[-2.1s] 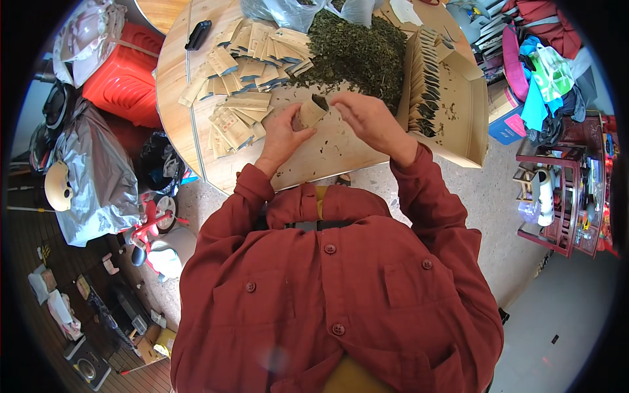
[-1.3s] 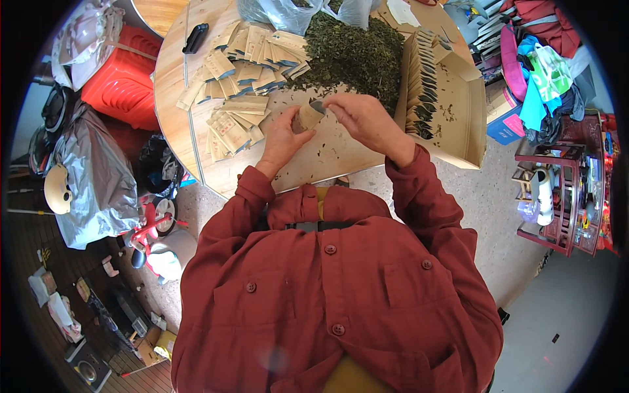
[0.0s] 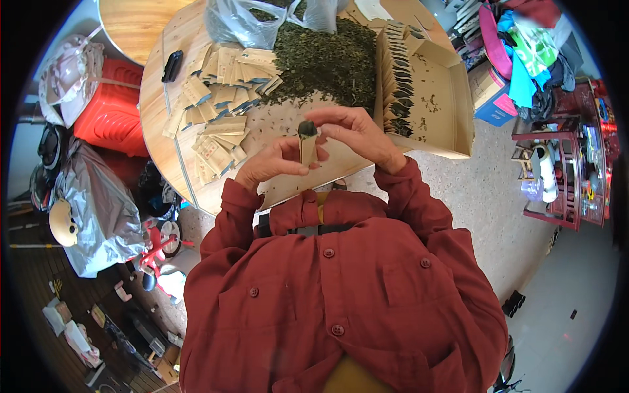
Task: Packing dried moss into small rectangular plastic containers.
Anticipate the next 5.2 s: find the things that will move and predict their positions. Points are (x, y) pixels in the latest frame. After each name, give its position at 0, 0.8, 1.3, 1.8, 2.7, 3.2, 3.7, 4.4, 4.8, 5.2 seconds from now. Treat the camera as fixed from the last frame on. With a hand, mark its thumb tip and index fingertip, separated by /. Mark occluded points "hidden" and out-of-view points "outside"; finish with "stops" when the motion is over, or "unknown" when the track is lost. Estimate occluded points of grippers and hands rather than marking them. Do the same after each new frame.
kraft paper pouch: (308, 143) (439, 83) (432, 60) (408, 49) (405, 48) (405, 49) (407, 49) stops
left hand: (307, 171)/(323, 144) (339, 194)/(368, 176) (344, 185)/(355, 178) (339, 179)/(348, 171) stops
right hand: (325, 127)/(311, 113) (472, 85)/(470, 80) (438, 53)/(436, 53) (418, 47)/(416, 46) (416, 46)/(414, 44) (416, 45)/(413, 42) (416, 48)/(417, 47) (412, 51)/(420, 55) (418, 52)/(422, 49) (415, 50)/(415, 49)

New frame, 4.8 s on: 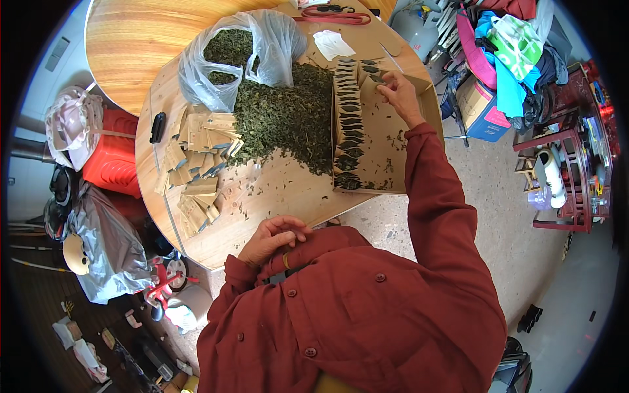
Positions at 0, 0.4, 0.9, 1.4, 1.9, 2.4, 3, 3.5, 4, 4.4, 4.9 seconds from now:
left hand: (292, 236)/(302, 226) (292, 234)/(302, 226) (293, 235)/(302, 226) (292, 235)/(301, 225) (292, 234)/(302, 226) (293, 235)/(302, 227) (293, 235)/(302, 227) (292, 235)/(301, 227) (292, 238)/(302, 229) (268, 246)/(279, 234) (244, 254)/(254, 244)
right hand: (379, 87)/(383, 82) (375, 85)/(376, 84) (375, 85)/(376, 83) (376, 84)/(376, 83) (375, 85)/(375, 83) (375, 86)/(376, 82) (371, 85)/(372, 82) (379, 78)/(380, 76) (271, 123)/(266, 112) (213, 215)/(196, 204) (219, 215)/(198, 204)

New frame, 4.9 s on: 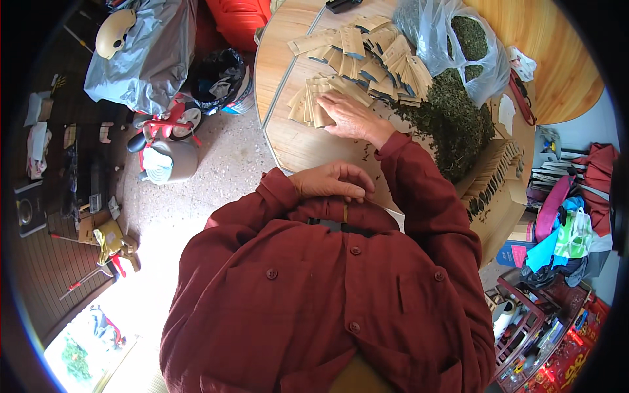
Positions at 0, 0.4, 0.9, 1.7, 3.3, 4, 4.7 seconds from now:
kraft paper pouch: (323, 114) (343, 119) (371, 158) (365, 152) (379, 151) (391, 149) (390, 143)
small clear plastic scoop: hidden hidden hidden (412, 159) (444, 158) (423, 158) (446, 179)
left hand: (363, 196)/(372, 192) (351, 169)/(356, 156) (351, 167)/(365, 140) (356, 165)/(365, 138) (369, 165)/(377, 138) (374, 161)/(383, 137) (374, 157)/(383, 137)
right hand: (332, 126)/(321, 97) (355, 112)/(351, 99) (377, 157)/(369, 151) (394, 154)/(405, 139) (442, 177)/(436, 166) (421, 172)/(420, 165) (433, 180)/(426, 184)

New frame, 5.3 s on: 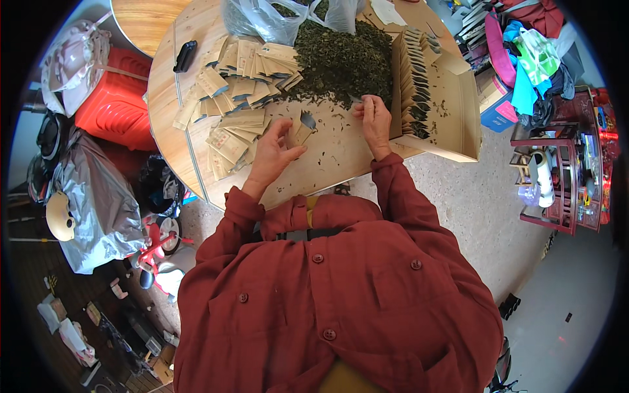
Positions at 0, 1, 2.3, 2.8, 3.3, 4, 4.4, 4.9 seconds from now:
kraft paper pouch: (301, 130) (301, 126) (295, 119) (301, 119) (286, 124) (290, 118) (298, 116) (297, 116)
small clear plastic scoop: (357, 100) (310, 118) (337, 85) (311, 109) (323, 131) (331, 84) (314, 98) (309, 94)
left hand: (303, 149)/(293, 125) (303, 145)/(291, 123) (299, 137)/(289, 115) (306, 138)/(293, 115) (297, 144)/(287, 117) (294, 138)/(282, 117) (300, 134)/(290, 113) (302, 134)/(290, 114)
right hand: (366, 98)/(361, 98) (325, 127)/(319, 120) (362, 88)/(352, 87) (328, 118)/(321, 110) (328, 125)/(324, 135) (352, 85)/(345, 85) (337, 100)/(332, 100) (325, 94)/(321, 87)

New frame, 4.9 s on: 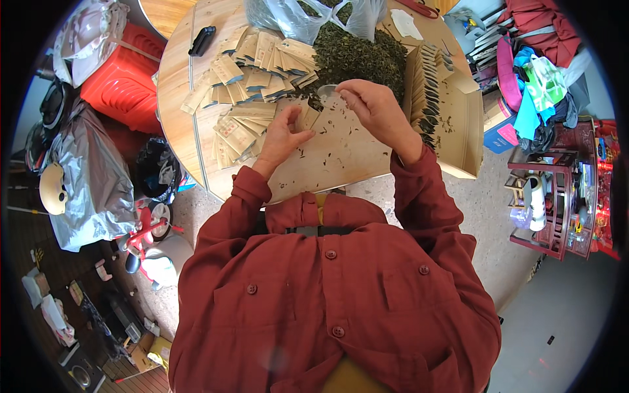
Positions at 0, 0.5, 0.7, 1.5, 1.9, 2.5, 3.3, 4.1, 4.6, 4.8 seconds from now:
kraft paper pouch: (308, 114) (310, 114) (309, 115) (307, 119) (307, 118) (303, 114) (273, 103) (344, 142) (526, 120) (506, 95)
small clear plastic scoop: (327, 93) (321, 102) (318, 102) (308, 110) (306, 108) (350, 101) hidden hidden (356, 95) (356, 95)
left hand: (310, 133)/(302, 111) (314, 133)/(302, 108) (315, 133)/(305, 108) (314, 134)/(303, 109) (313, 135)/(302, 111) (309, 136)/(307, 108) (292, 111)/(294, 101) (347, 157)/(349, 154) (377, 177)/(389, 159) (368, 183)/(375, 168)
right hand: (343, 95)/(340, 89) (332, 102)/(331, 97) (326, 104)/(325, 99) (318, 115)/(314, 110) (320, 115)/(312, 111) (354, 104)/(349, 97) (295, 182)/(287, 185) (353, 145)/(352, 136) (506, 116)/(504, 111) (499, 95)/(497, 91)

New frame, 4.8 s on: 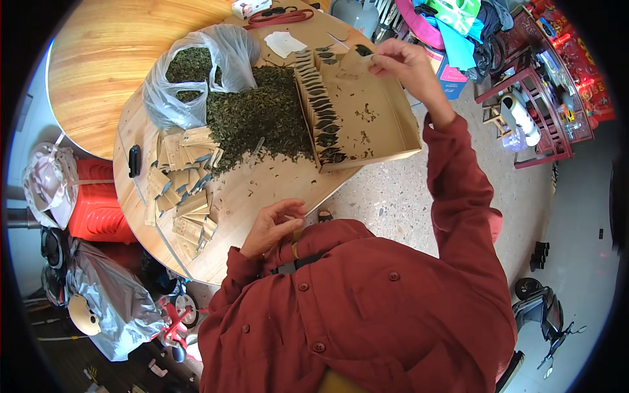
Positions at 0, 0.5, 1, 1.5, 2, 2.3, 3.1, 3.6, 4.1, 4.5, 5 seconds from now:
kraft paper pouch: (355, 63) (337, 81) (330, 78) stops
left hand: (300, 223)/(303, 205) (301, 223)/(300, 209) (300, 225)/(298, 210) (300, 225)/(297, 210) (298, 225)/(297, 211) (298, 224)/(297, 210) (298, 227)/(296, 212) (293, 225)/(293, 213) (268, 242)/(267, 230) (257, 251)/(258, 239) (256, 250)/(257, 238)
right hand: (375, 58)/(373, 56) (347, 77)/(347, 78) (337, 73)/(337, 74) (337, 72)/(337, 71) (339, 74)/(339, 68) (338, 76)/(340, 70) (343, 70)/(344, 68) (281, 187)/(276, 185) (215, 202)/(210, 197) (208, 210)/(202, 207) (219, 202)/(214, 199)

